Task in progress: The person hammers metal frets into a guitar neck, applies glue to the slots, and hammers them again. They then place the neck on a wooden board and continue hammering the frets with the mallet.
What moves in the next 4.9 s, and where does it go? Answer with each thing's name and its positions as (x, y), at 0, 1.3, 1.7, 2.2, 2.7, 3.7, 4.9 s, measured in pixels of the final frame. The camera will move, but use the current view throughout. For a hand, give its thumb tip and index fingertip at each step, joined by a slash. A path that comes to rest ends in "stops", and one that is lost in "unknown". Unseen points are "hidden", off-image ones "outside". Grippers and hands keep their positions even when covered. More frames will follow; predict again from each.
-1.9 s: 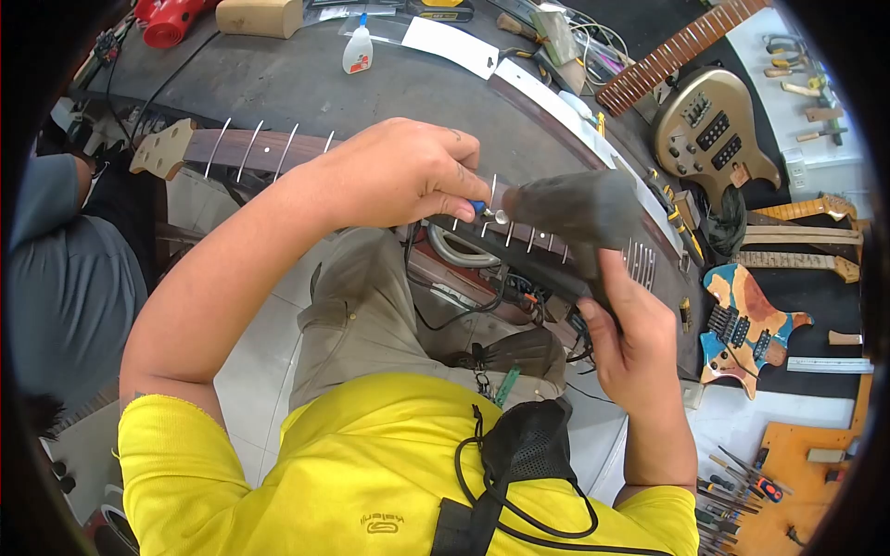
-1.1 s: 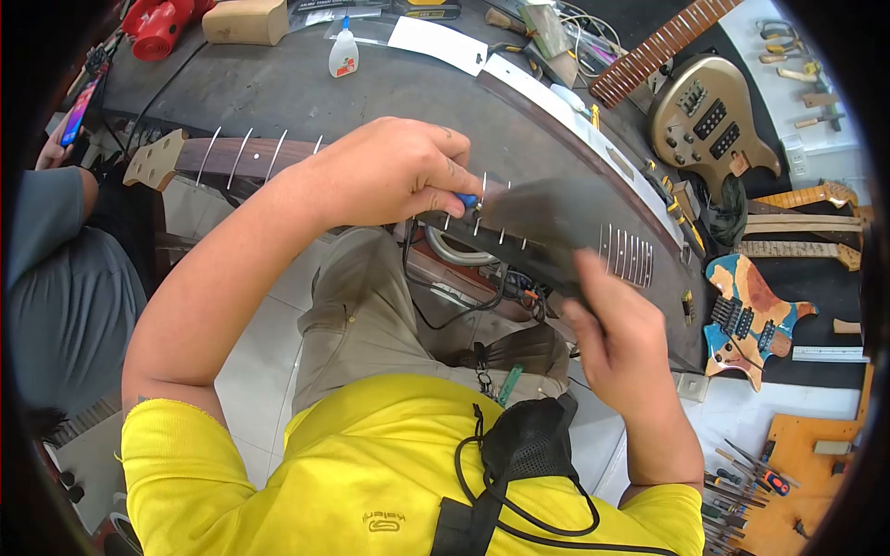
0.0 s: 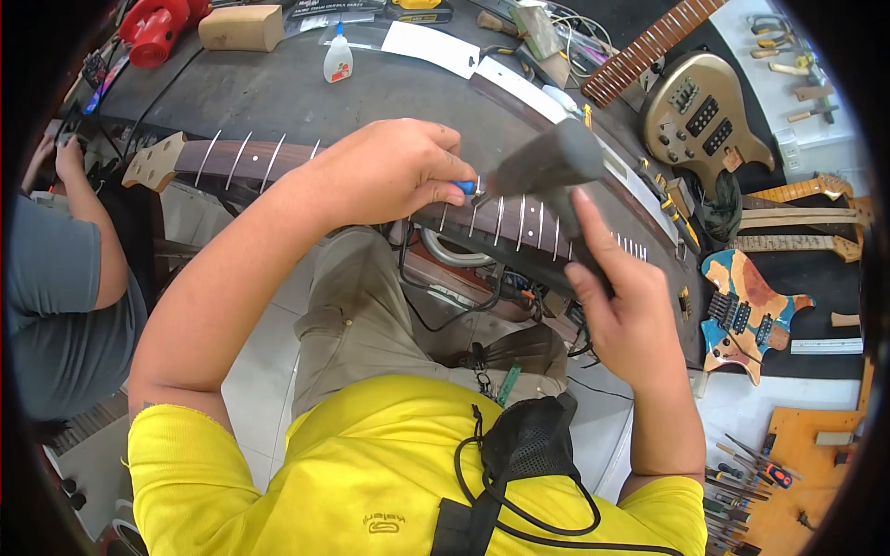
black mallet: (553, 170) (581, 122) (629, 105) (635, 99) (594, 121) (550, 190) (589, 253)
blue-handled fret setter: (464, 186) (467, 170) (469, 155) (470, 170) (471, 173) (461, 196) (454, 213)
left hand: (451, 193)/(471, 174) (458, 178)/(467, 160) (458, 152)/(467, 139) (453, 169)/(466, 160) (453, 170)/(468, 159) (445, 191)/(468, 180) (447, 229)/(475, 208)
right hand: (574, 270)/(577, 189) (583, 228)/(592, 149) (635, 200)/(657, 127) (619, 202)/(649, 130) (604, 231)/(616, 152) (570, 292)/(573, 217) (580, 325)/(603, 266)

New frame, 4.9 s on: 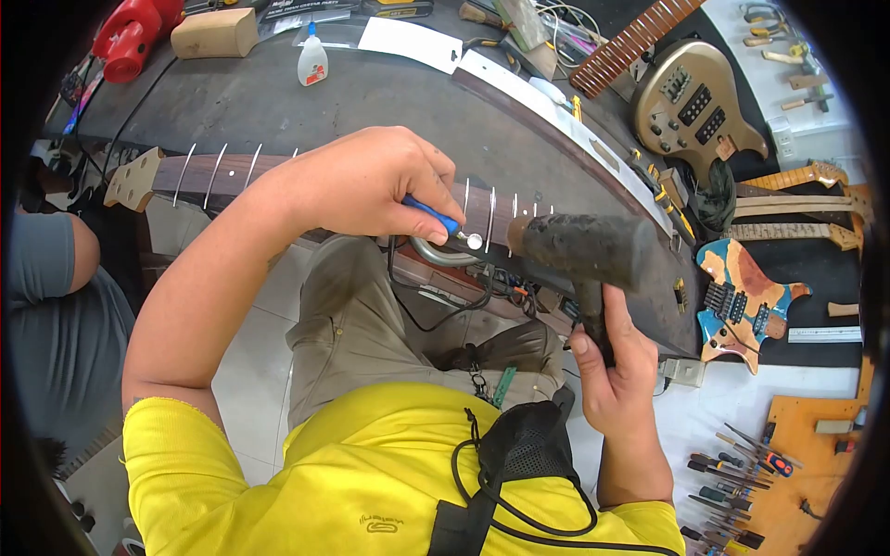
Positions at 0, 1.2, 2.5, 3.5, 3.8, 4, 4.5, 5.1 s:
black mallet: (584, 257) (689, 219) (687, 273) (722, 277) (690, 278) (614, 258) (669, 269) (632, 240)
blue-handled fret setter: (439, 220) (294, 146) (541, 179) (517, 210) (519, 207) (520, 203) (529, 181) (542, 140)
rosewood guitar neck with frets: (470, 208) (473, 210) (537, 197) stops
left hand: (433, 237)/(461, 213) (300, 197)/(321, 123) (538, 189)/(544, 173) (506, 216)/(514, 193) (508, 211)/(515, 189) (509, 205)/(516, 183) (516, 192)/(516, 172) (523, 161)/(509, 136)
right hand: (575, 332)/(598, 270) (632, 265)/(654, 267) (665, 328)/(661, 303) (647, 344)/(674, 305) (626, 342)/(653, 295) (601, 327)/(621, 280) (620, 343)/(657, 293) (599, 310)/(635, 259)

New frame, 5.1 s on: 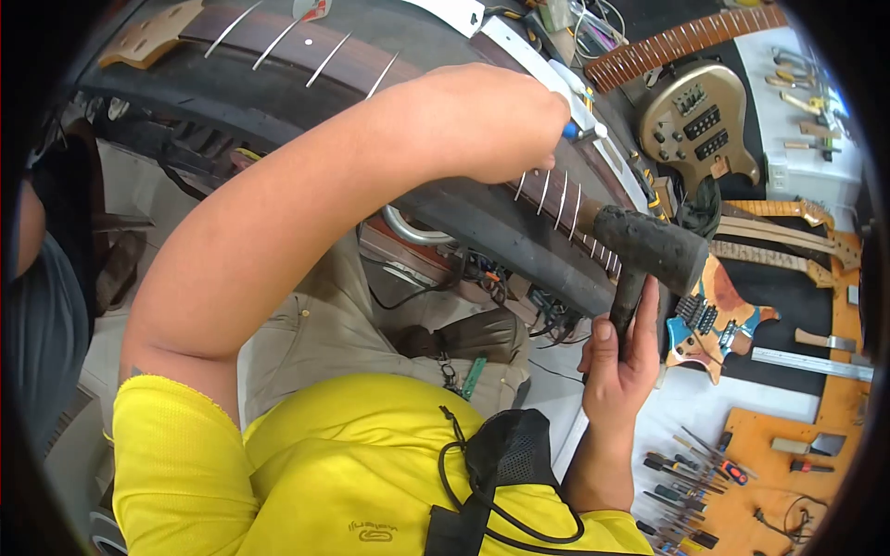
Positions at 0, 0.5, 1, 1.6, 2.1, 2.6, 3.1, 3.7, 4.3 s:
black mallet: (642, 253) (598, 274) (613, 272) (609, 271) (589, 307) (641, 269) (678, 228) (692, 309) (672, 322)
blue-handled fret setter: (570, 131) (580, 148) (579, 146) (578, 143) (542, 101) (557, 104) (545, 170) (433, 56) (353, 219)
rosewood guitar neck with frets: (389, 76) (389, 76) (389, 76) (389, 76) (389, 76) (389, 76) (389, 76) (389, 76) (481, 210)
left hand: (546, 150)/(533, 119) (527, 157)/(510, 139) (530, 155)/(511, 140) (532, 152)/(510, 137) (521, 97)/(499, 83) (550, 105)/(545, 89) (525, 167)/(541, 156) (393, 73)/(435, 31) (335, 233)/(376, 191)
right hand: (598, 320)/(641, 273) (564, 318)/(574, 288) (585, 319)/(607, 277) (583, 318)/(612, 273) (562, 350)/(588, 309) (607, 325)/(646, 287) (642, 294)/(691, 249) (653, 359)/(684, 321) (643, 366)/(667, 331)

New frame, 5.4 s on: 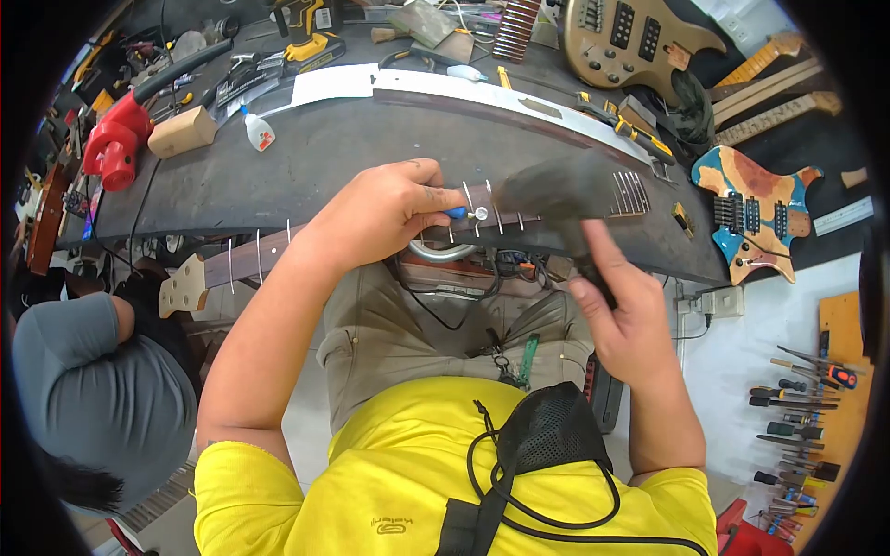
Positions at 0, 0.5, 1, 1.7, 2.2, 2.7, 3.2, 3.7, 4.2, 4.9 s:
black mallet: (559, 197) (530, 200) (526, 195) (547, 165) (518, 167) (511, 146) (524, 116) (519, 110) (537, 118) (630, 103)
blue-handled fret setter: (456, 213) (459, 218) (456, 211) (457, 204) (454, 198) (451, 192) (451, 186) (450, 182) (449, 173) (437, 143)
rosewood guitar neck with frets: (445, 225) (445, 225) (445, 225) (445, 225) (445, 225) (445, 225) (445, 225) (445, 225) (445, 225) (424, 217)
left hand: (438, 216)/(467, 196) (437, 216)/(460, 197) (436, 210)/(457, 193) (435, 202)/(454, 187) (435, 199)/(453, 181) (434, 197)/(450, 178) (432, 192)/(447, 172) (432, 189)/(445, 166) (433, 183)/(440, 162) (425, 148)/(422, 139)
right hand: (583, 274)/(602, 199) (564, 279)/(552, 205) (569, 281)/(559, 212) (566, 268)/(554, 186) (558, 258)/(545, 179) (559, 242)/(540, 162) (555, 216)/(550, 131) (550, 203)/(548, 125) (560, 207)/(562, 140) (632, 146)/(636, 114)

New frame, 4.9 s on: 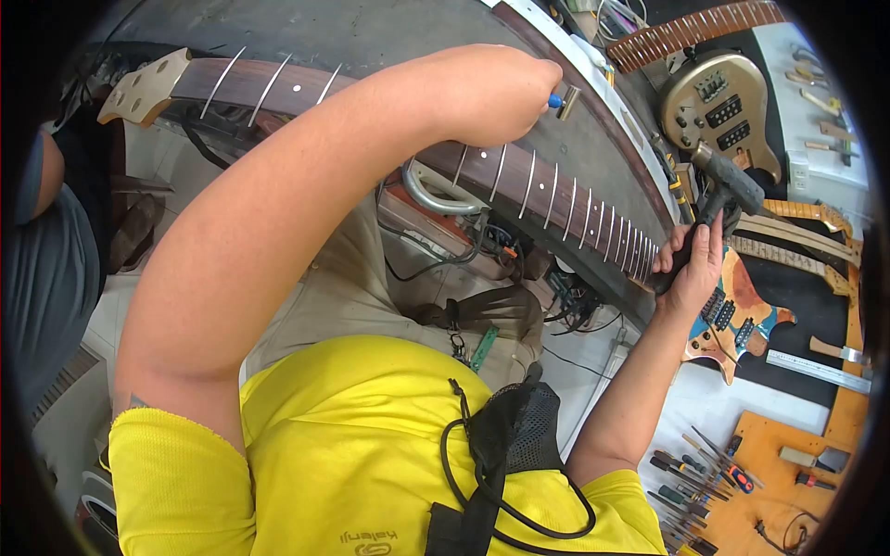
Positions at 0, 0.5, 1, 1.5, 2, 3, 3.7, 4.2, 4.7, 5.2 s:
black mallet: (720, 189) (702, 178) (711, 194) (716, 197) (717, 195) (716, 197) hidden hidden (714, 197) (715, 196)
blue-handled fret setter: (555, 101) (550, 81) (485, 80) stops
rosewood guitar neck with frets: (470, 161) (480, 162) (419, 138) (476, 166) (506, 172) (509, 172) hidden hidden (510, 172) (505, 176)
glue bottle with blue tip: outside outside outside (513, 76) (491, 148) (484, 148) (486, 148) (489, 148) (489, 147) (475, 45)
left hand: (541, 97)/(536, 85) (514, 87)/(518, 64) outside (516, 87)/(525, 50) (477, 151)/(518, 129) (472, 152)/(508, 128) (475, 154)/(508, 128) (481, 155)/(511, 129) (484, 156)/(514, 128) (470, 37)/(480, 23)
right hand: (704, 223)/(715, 198) (693, 220)/(690, 187) stops

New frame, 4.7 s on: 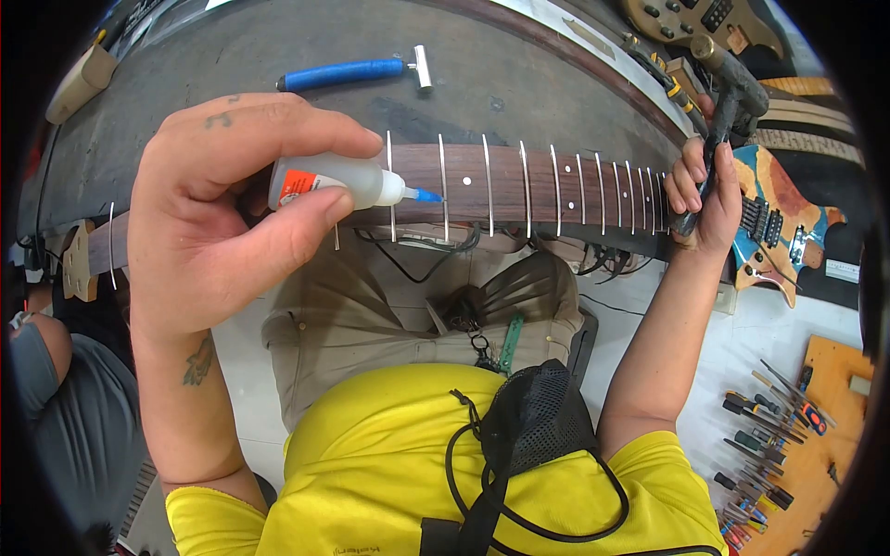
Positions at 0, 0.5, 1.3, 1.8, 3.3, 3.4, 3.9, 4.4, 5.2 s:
black mallet: (727, 97) (728, 97) (731, 94) (741, 108) (568, 305) (566, 303) (564, 295) stops
rosewood guitar neck with frets: (424, 175) (417, 184) (413, 182) (378, 178) stops
glue bottle with blue tip: (348, 183) (262, 70) (223, 42) (215, 52) stops
left hand: (329, 213)/(356, 145) (225, 83)/(255, 40) (214, 70)/(218, 34) (400, 211)/(436, 152) (405, 223)/(429, 176) (405, 222)/(431, 172) (405, 219)/(437, 165) stops
right hand: (729, 144)/(698, 95) (729, 145)/(702, 95) (728, 144)/(700, 96) (729, 148)/(716, 118) (519, 315)/(548, 280) (514, 313)/(548, 280) (521, 301)/(544, 271) (504, 302)/(571, 289) (517, 296)/(537, 269)

